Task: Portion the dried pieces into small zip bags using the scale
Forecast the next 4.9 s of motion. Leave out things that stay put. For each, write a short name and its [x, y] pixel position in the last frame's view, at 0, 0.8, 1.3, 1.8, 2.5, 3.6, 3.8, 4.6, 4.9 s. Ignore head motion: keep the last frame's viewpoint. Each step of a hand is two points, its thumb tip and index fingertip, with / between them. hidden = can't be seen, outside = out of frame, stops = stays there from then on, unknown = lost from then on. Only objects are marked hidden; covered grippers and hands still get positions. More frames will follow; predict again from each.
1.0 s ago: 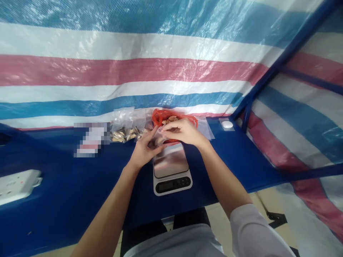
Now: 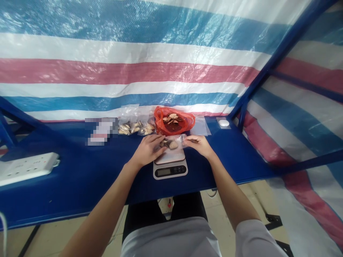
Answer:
left hand: [165, 148]/[166, 136] [149, 148]/[149, 138] [149, 149]/[149, 139] [150, 148]/[150, 139] [152, 145]/[153, 137] [171, 129]/[171, 129] [174, 129]/[173, 133] [166, 125]/[166, 128] [167, 125]/[168, 128]

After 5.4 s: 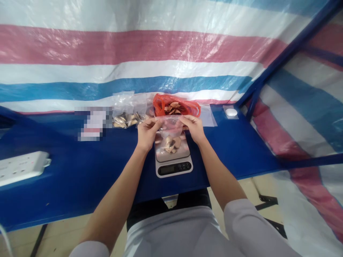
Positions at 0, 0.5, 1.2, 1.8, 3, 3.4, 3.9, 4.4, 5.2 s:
clear zip bag of dried pieces: [171, 136] [170, 137] [170, 138] [171, 138] [171, 143] [171, 143] [170, 144] [170, 143] [174, 141]
left hand: [163, 120]/[163, 123] [158, 119]/[158, 123] [161, 121]/[159, 123] [162, 122]/[160, 124] [169, 126]/[167, 126] [169, 127]/[167, 127] [169, 127]/[166, 127] [170, 128]/[167, 127] [168, 125]/[166, 124]
right hand: [179, 117]/[178, 120] [179, 117]/[179, 122] [177, 119]/[177, 122] [176, 121]/[175, 123] [173, 124]/[173, 125] [174, 123]/[174, 124] [172, 125]/[172, 126] [172, 126]/[172, 127] [174, 123]/[175, 125]

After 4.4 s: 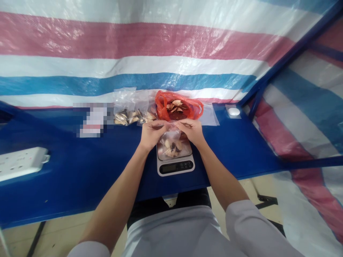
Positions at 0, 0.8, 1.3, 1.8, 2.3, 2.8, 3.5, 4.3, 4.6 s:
clear zip bag of dried pieces: [172, 141] [176, 139] [175, 140] [175, 136] [170, 133] [141, 117] [137, 103] [141, 101] [142, 101]
left hand: [172, 125]/[170, 125] [170, 123]/[168, 122] [170, 122]/[167, 122] [165, 120]/[164, 122] [162, 115]/[160, 118] [123, 98]/[128, 103] [124, 116]/[128, 110] [126, 114]/[130, 108] [128, 114]/[131, 108]
right hand: [175, 123]/[174, 125] [177, 121]/[177, 123] [177, 121]/[178, 122] [182, 117]/[179, 122] [174, 118]/[172, 118] [143, 110]/[142, 111] [139, 95]/[136, 89] [131, 110]/[135, 101] [132, 109]/[134, 102]

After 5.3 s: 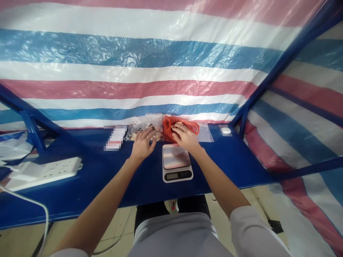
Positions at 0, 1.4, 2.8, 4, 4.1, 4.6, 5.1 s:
clear zip bag: hidden [204, 133] [205, 139] [176, 138] [172, 136] [153, 148] [164, 149]
left hand: [155, 138]/[156, 131] [160, 150]/[160, 141] [162, 144]/[163, 139] [170, 134]/[169, 131] [166, 132]/[165, 131] [160, 130]/[162, 131] [167, 138]/[168, 137]
right hand: [174, 133]/[170, 130] [198, 142]/[195, 139] [204, 134]/[201, 133] [189, 130]/[186, 131] [188, 130]/[184, 132] [163, 132]/[163, 130] [168, 136]/[166, 135]

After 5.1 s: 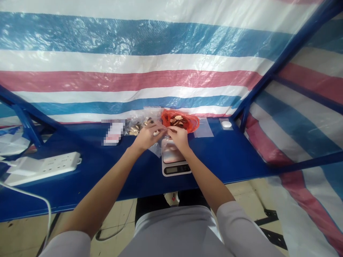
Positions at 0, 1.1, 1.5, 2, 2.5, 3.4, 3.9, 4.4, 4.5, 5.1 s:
clear zip bag: [162, 143] [167, 140] [168, 140] [167, 140] [165, 141] [161, 132] stops
left hand: [166, 132]/[166, 131] [168, 132]/[165, 137] [165, 135]/[163, 130] [175, 139]/[166, 120] [173, 140]/[171, 124] [168, 127]/[163, 117] stops
right hand: [167, 130]/[165, 129] [169, 133]/[168, 135] [173, 131]/[172, 133] [172, 131]/[170, 133] [167, 136]/[167, 137] [179, 120]/[177, 121] [178, 125]/[174, 122] [176, 126]/[174, 125] [176, 126]/[173, 126] [174, 125]/[173, 125]

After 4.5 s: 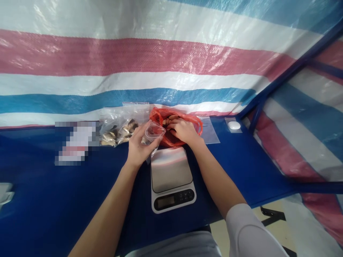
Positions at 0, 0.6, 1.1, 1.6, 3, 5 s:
clear zip bag: [152, 141] [152, 142] [155, 143] [155, 149] [154, 145] [153, 149]
left hand: [160, 137]/[153, 122] [161, 138]/[153, 122] [164, 143]/[156, 123] [166, 146]/[157, 125] [164, 145]/[154, 122] [169, 150]/[158, 125]
right hand: [171, 130]/[167, 129] [168, 129]/[166, 128] [166, 124]/[163, 123] unknown

